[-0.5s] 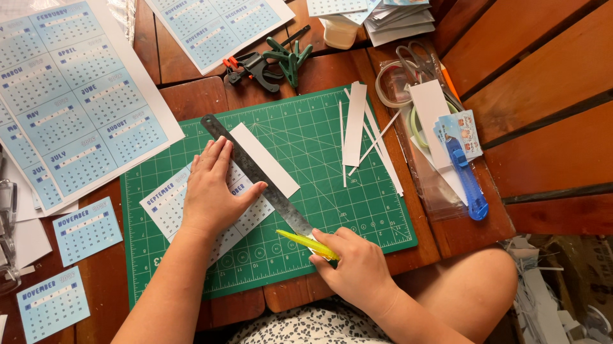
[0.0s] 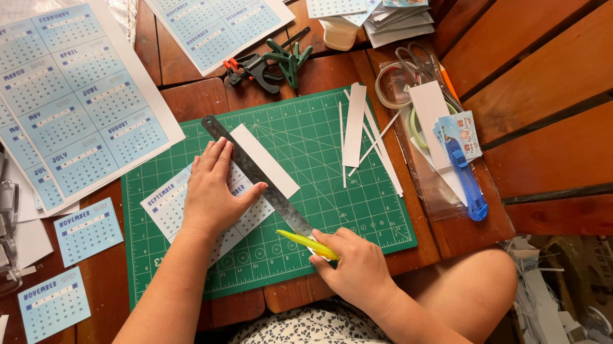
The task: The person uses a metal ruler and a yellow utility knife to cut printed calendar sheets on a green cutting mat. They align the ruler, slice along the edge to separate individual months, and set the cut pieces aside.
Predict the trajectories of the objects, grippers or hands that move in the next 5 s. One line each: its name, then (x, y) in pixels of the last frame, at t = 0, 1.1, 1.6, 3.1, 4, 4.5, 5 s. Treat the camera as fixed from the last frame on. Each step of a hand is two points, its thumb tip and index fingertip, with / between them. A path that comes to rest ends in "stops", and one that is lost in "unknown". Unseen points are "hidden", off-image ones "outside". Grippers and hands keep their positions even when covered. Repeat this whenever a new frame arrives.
yellow utility knife: (311, 246) (322, 235) (271, 149) (241, 151) (278, 196) (295, 219) (332, 199)
left hand: (264, 185)/(228, 143) (276, 197)/(229, 141) (277, 196)/(228, 143) (248, 171)/(230, 141) (277, 195)/(230, 143) stops
right hand: (313, 259)/(314, 232) (312, 255)/(318, 222) (274, 165)/(268, 137) (249, 155)/(238, 141) (287, 204)/(275, 185) (311, 230)/(295, 209) (337, 219)/(337, 181)

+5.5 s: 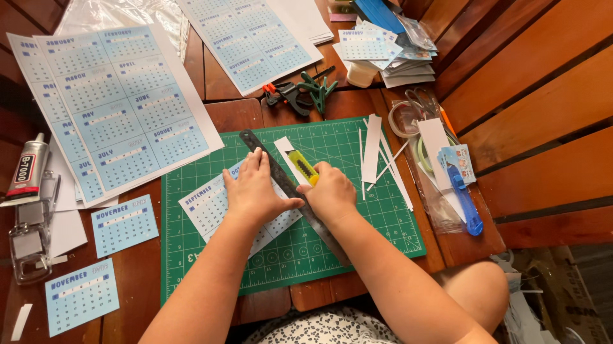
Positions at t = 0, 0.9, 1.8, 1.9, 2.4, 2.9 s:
yellow utility knife: (306, 170) (304, 161) (395, 161) (372, 179) (334, 226) (338, 224)
white paper strip: (299, 172) (294, 172) (387, 153) stops
right hand: (299, 188)/(314, 174) (300, 188)/(314, 169) (370, 179)/(395, 166) (350, 196)/(371, 184) (326, 247)/(340, 229) (334, 238)/(341, 244)

